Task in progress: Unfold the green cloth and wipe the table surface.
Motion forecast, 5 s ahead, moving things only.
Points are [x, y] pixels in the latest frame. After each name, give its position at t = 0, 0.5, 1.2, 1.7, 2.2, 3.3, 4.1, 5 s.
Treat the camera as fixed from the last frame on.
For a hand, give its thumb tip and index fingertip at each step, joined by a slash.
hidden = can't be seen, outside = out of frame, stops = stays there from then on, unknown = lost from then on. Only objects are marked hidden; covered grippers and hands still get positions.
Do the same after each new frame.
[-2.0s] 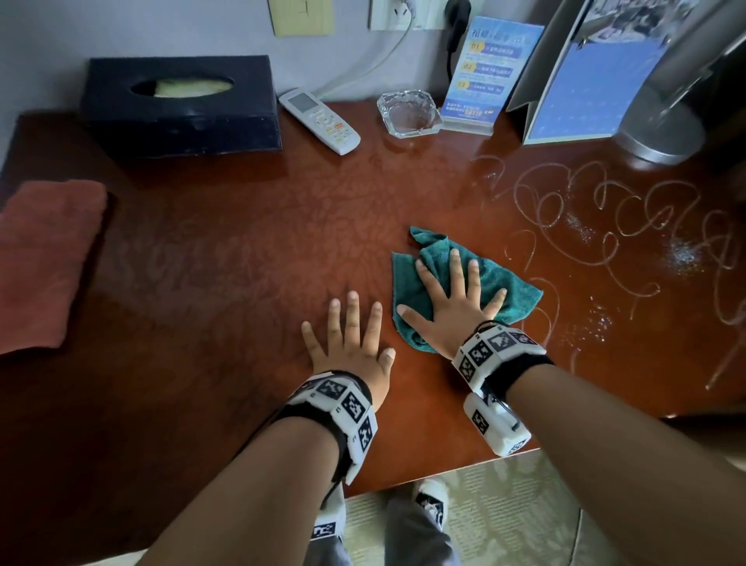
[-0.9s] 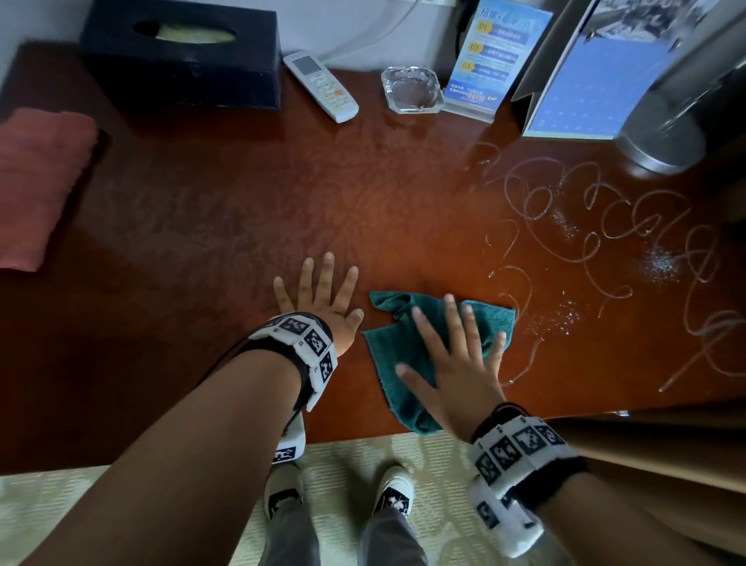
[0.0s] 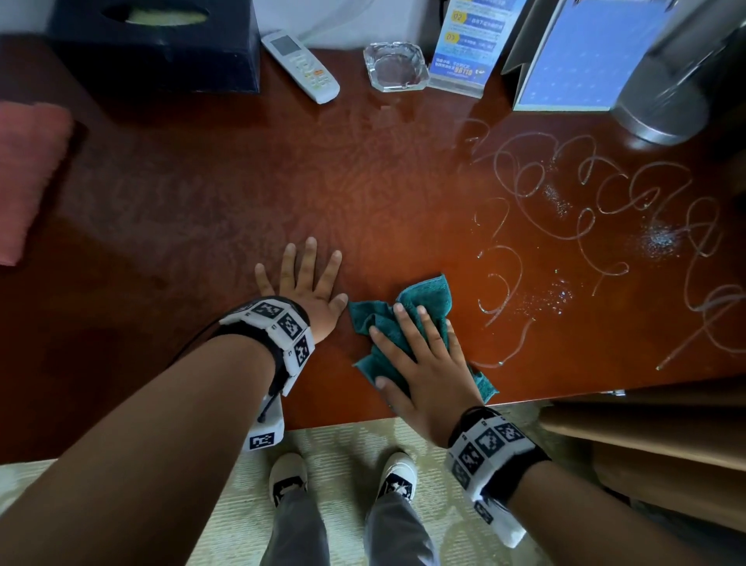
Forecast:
green cloth: [415, 336] [452, 346] [470, 338] [479, 334] [479, 336] [475, 274] [468, 221] [454, 152]
left hand: [344, 289]/[334, 249] [345, 289]/[333, 250] [345, 290]/[334, 251] [345, 289]/[334, 251] [346, 290]/[334, 251] [397, 212]/[385, 172] [406, 216]/[387, 179] [406, 219]/[387, 178]
right hand: [376, 376]/[375, 330] [426, 375]/[433, 316] [428, 374]/[438, 318] [465, 383]/[443, 345] [438, 350]/[453, 302] [431, 300]/[433, 251] [425, 241]/[427, 201] [410, 158]/[425, 130]

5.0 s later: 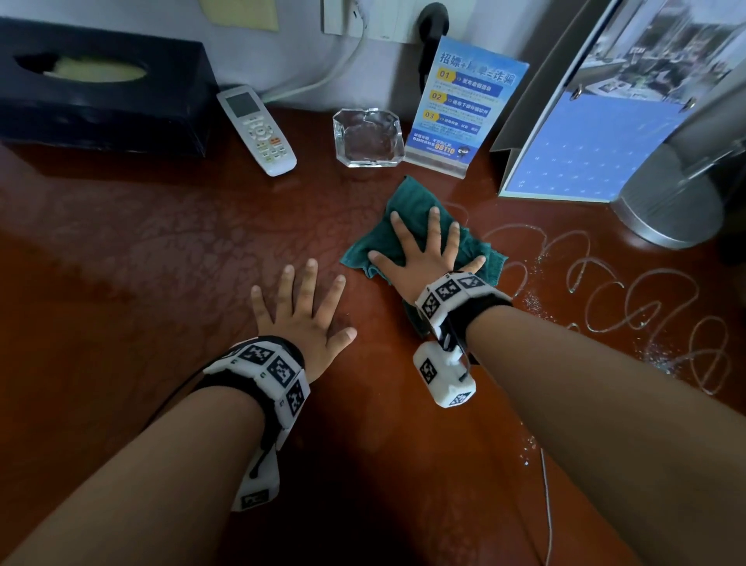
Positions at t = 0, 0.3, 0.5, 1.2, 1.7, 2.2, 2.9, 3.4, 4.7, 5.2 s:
green cloth: [422, 245] [433, 230] [426, 235] [435, 237] [458, 250] [469, 287] [473, 339] [473, 397] [507, 502] [503, 485]
left hand: [355, 324]/[337, 274] [354, 326]/[339, 274] [355, 326]/[339, 273] [355, 328]/[340, 274] [355, 328]/[340, 275] [356, 326]/[339, 275] [357, 324]/[339, 273] [388, 355]/[370, 300] [419, 402]/[400, 350] [420, 405]/[400, 350]
right hand: [368, 250]/[393, 214] [381, 215]/[420, 195] [405, 225]/[424, 198] [406, 253]/[403, 201] [415, 261]/[436, 211] [415, 298]/[453, 244] [412, 345]/[462, 288] [413, 412]/[462, 340] [465, 505]/[481, 438] [453, 496]/[458, 438]

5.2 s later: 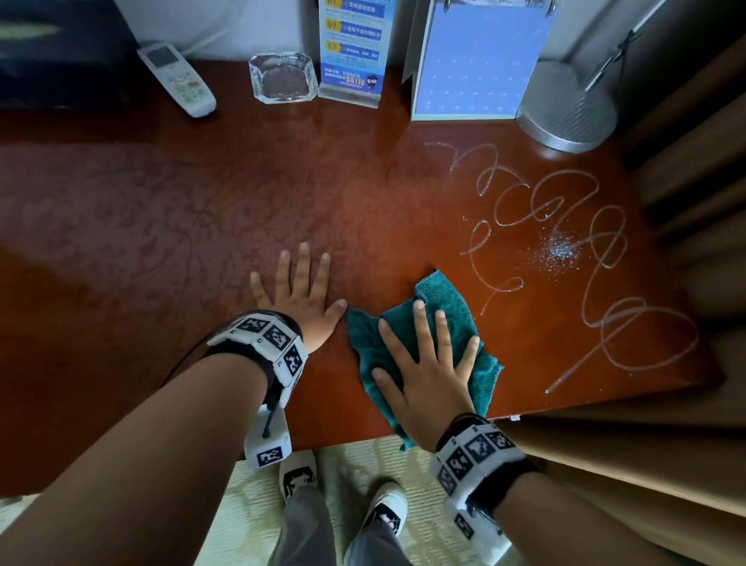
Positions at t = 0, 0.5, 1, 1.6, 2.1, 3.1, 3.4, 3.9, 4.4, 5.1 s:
green cloth: [422, 352] [448, 344] [450, 326] [452, 301] [454, 267] [439, 184] [437, 175] [440, 177] [443, 174] [481, 176]
left hand: [345, 296]/[324, 253] [344, 296]/[324, 254] [346, 294]/[325, 252] [356, 235]/[345, 208] [389, 221]/[375, 185] [389, 222]/[375, 186] stops
right hand: [376, 364]/[384, 324] [420, 362]/[401, 325] [412, 346]/[417, 301] [416, 325]/[409, 285] [421, 290]/[410, 252] [397, 197]/[402, 166] [413, 181]/[411, 152] [419, 196]/[396, 170] [416, 190]/[411, 143] [441, 182]/[469, 140]

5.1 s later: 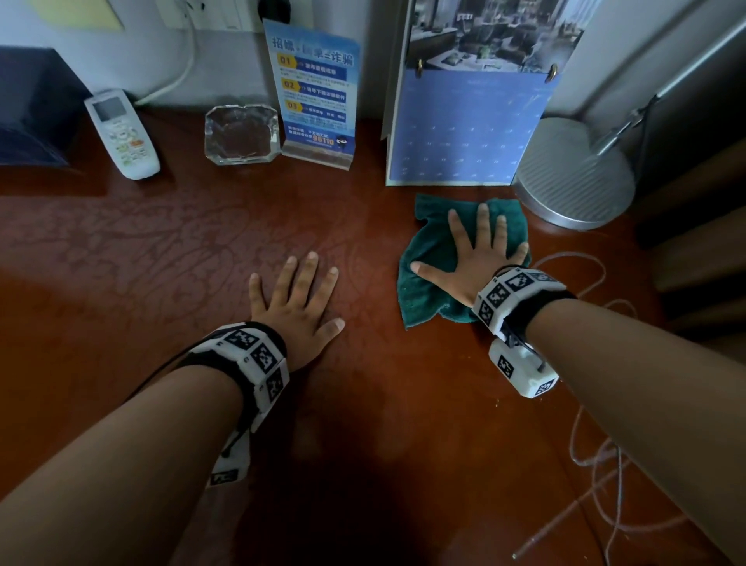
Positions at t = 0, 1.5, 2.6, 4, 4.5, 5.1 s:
green cloth: [462, 257] [490, 419] [500, 457] [570, 485] [571, 456] [564, 395]
left hand: [343, 316]/[332, 266] [412, 391]/[403, 334] [419, 396]/[404, 345] [420, 396]/[405, 345] [452, 358]/[440, 311] [464, 353]/[454, 305]
right hand: [412, 264]/[452, 212] [437, 440]/[477, 360] [458, 456]/[478, 407] [526, 528]/[519, 461] [551, 501]/[514, 454] [538, 436]/[512, 391]

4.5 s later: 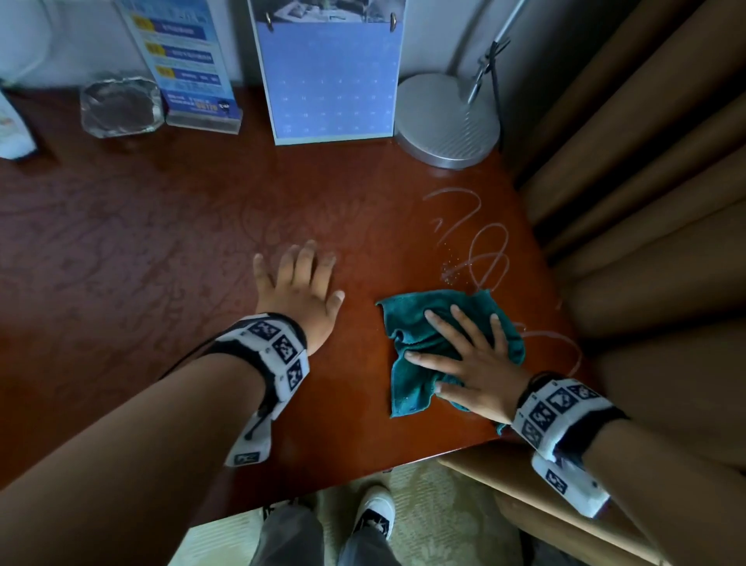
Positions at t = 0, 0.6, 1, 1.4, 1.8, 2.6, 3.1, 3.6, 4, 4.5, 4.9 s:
green cloth: [448, 348] [441, 301] [431, 256] [424, 221] [451, 207] [463, 215] [485, 237] [510, 301] [533, 348] [514, 389] [461, 394]
left hand: [342, 284]/[330, 247] [359, 283]/[348, 244] [360, 284]/[348, 245] [360, 283]/[348, 244] [360, 285]/[349, 245] [362, 284]/[349, 243] [361, 284]/[348, 244] [363, 284]/[350, 243] [361, 284]/[349, 242] [317, 323]/[312, 278] [319, 322]/[313, 278]
right hand: [432, 386]/[405, 358] [422, 339]/[400, 306] [403, 290]/[390, 254] [387, 242]/[392, 210] [405, 193]/[439, 178] [427, 228]/[430, 187] [444, 251]/[456, 208] [467, 319]/[480, 267] [484, 357]/[508, 307] [462, 375]/[514, 349] [409, 369]/[469, 352]

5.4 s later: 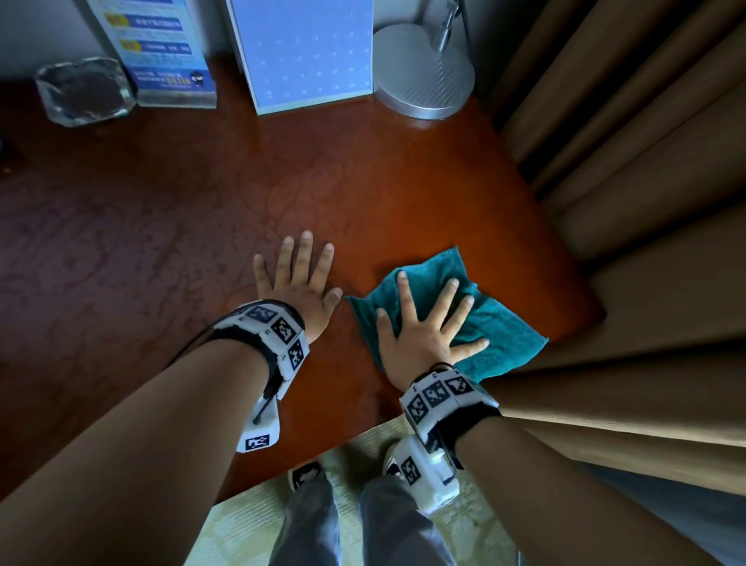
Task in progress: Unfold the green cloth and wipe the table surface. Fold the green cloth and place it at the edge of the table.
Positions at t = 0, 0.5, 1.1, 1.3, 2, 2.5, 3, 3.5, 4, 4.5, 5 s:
green cloth: [443, 322] [463, 354] [268, 546] outside hidden hidden outside outside outside outside outside
left hand: [338, 282]/[325, 241] [371, 334]/[354, 290] [211, 544]/[223, 475] outside unknown
right hand: [381, 307]/[403, 271] [433, 385]/[431, 339] [248, 542]/outside outside unknown

